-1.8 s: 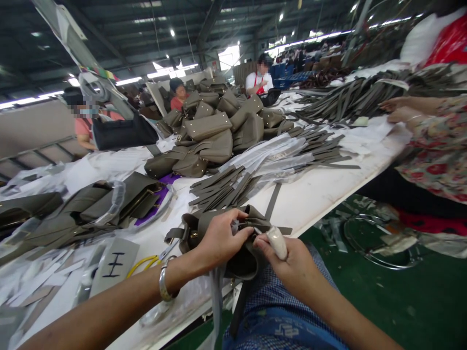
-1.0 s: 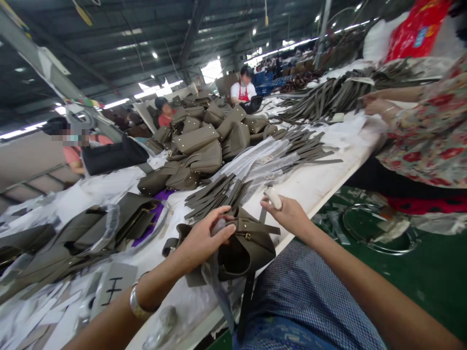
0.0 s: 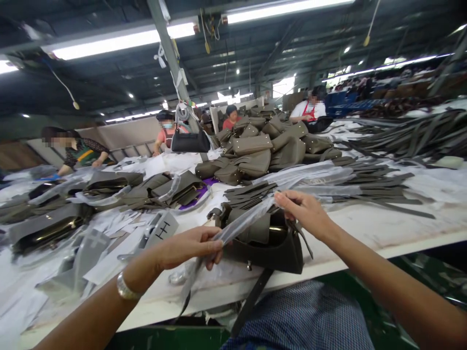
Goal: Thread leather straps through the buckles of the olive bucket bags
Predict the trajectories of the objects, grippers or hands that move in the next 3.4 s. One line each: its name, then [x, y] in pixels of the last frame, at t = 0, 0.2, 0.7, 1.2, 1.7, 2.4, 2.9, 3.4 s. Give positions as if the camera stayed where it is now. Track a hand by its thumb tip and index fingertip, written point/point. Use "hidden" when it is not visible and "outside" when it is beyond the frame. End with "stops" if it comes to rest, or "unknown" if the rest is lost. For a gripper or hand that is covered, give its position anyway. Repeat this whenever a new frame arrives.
olive strap in plastic sleeve: [241, 224] [224, 216] [250, 209] [215, 207] [240, 179] [248, 210] [249, 212] [257, 211]
left hand: [228, 242]/[230, 246] [220, 230]/[214, 241] [192, 217]/[188, 230] [188, 197]/[194, 193] [204, 229]/[211, 215] [199, 204]/[204, 198] [206, 197]/[212, 188] [207, 197]/[213, 188]
right hand: [277, 194]/[278, 206] [242, 208]/[236, 191] [288, 190]/[295, 188] [211, 205]/[230, 218] [238, 180]/[239, 184] [244, 208]/[260, 220] [246, 208]/[263, 222] [256, 209]/[270, 224]

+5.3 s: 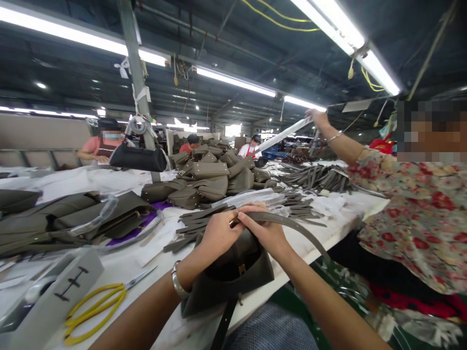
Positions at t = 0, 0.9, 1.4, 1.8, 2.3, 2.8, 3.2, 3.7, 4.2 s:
olive strap in plastic sleeve: [274, 218] [262, 217] [288, 233] [277, 203] [267, 222] [251, 233] [236, 228] [225, 233] [210, 220]
right hand: [242, 216]/[240, 212] [258, 212]/[252, 217] [249, 225]/[243, 221] [282, 195]/[275, 191] [286, 191]/[283, 204] [248, 221]/[263, 235] [233, 242]/[230, 223] [241, 236]/[239, 227] [231, 235]/[222, 216]

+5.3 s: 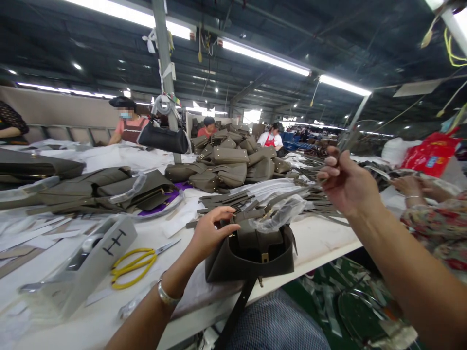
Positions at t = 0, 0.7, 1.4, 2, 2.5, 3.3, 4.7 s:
olive strap in plastic sleeve: [285, 211] [248, 222] [245, 221] [252, 222] [280, 187] [284, 178] [303, 186]
left hand: [238, 226]/[234, 214] [246, 234]/[239, 224] [243, 234]/[241, 224] [203, 230]/[195, 222] [224, 217]/[226, 204] [266, 195]/[263, 211] [278, 203]/[273, 209]
right hand: [345, 150]/[336, 149] [252, 220]/[264, 233] [239, 227]/[247, 223] [257, 230]/[253, 224] [257, 232]/[242, 225] [292, 160]/[277, 163] [288, 186]/[270, 192]

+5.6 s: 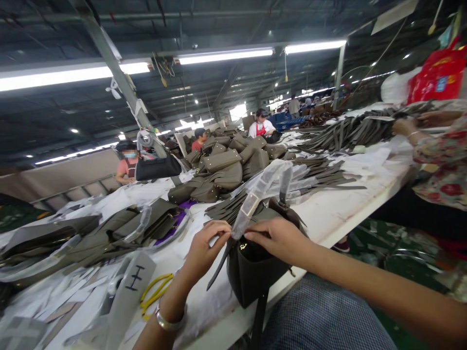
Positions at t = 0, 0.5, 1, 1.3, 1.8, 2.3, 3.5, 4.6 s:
olive leather bucket bag: [263, 259] [267, 248] [256, 239] [253, 234] stops
olive strap in plastic sleeve: [261, 187] [255, 179] [222, 188] [239, 180] [247, 185] [247, 187] [235, 191] [234, 187]
left hand: [230, 235]/[233, 231] [243, 244]/[244, 233] [256, 227]/[252, 231] [267, 220]/[265, 224] [270, 219]/[269, 216] [266, 218]/[267, 217] [267, 226]/[264, 220] [267, 222]/[266, 219]
right hand: [246, 240]/[243, 241] [271, 238]/[274, 239] [267, 213]/[257, 208] [271, 250]/[272, 243] [277, 243]/[275, 247] [280, 243]/[275, 241] [280, 227]/[279, 235] [292, 241]/[290, 243]

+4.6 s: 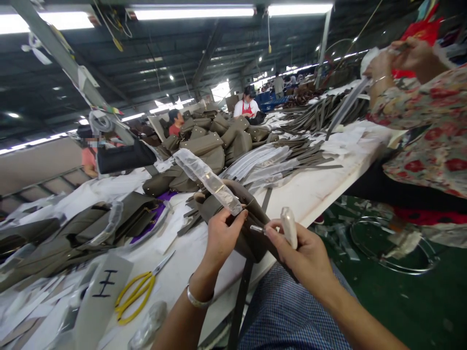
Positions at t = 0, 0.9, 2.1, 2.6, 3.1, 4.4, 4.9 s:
olive leather bucket bag: [237, 222] [233, 223] [231, 238] outside hidden hidden hidden
olive strap in plastic sleeve: [206, 176] [210, 180] [200, 164] hidden hidden hidden hidden
small white tool with metal tip: [289, 227] [268, 247] hidden hidden [237, 231] hidden hidden
olive leather bucket bag: hidden hidden hidden [176, 180] [185, 218] [232, 227] [205, 226]
left hand: [245, 212]/[245, 208] [248, 216]/[247, 211] [229, 204]/[229, 211] outside [186, 240]/[187, 208] unknown
right hand: [270, 231]/[268, 233] [260, 247]/[253, 236] unknown

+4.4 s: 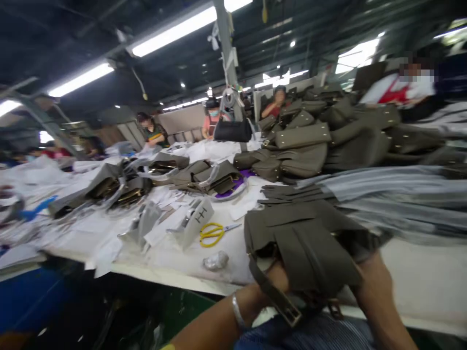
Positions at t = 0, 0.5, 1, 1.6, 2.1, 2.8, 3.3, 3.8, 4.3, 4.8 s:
olive leather bucket bag: [310, 248] [291, 236] [277, 229] [283, 235] [282, 231] [286, 239] stops
olive strap in plastic sleeve: hidden hidden hidden hidden [360, 182] [285, 193] [303, 231] [301, 240] [292, 240] [291, 218]
right hand: [339, 243]/[353, 230] [346, 240]/[341, 225] [313, 245]/[308, 227] [337, 216]/[331, 215] [344, 191]/[346, 188] [352, 216]/[319, 225] [361, 219]/[346, 212] [391, 244]/[362, 236] [422, 257]/[400, 249] [410, 261]/[404, 243]

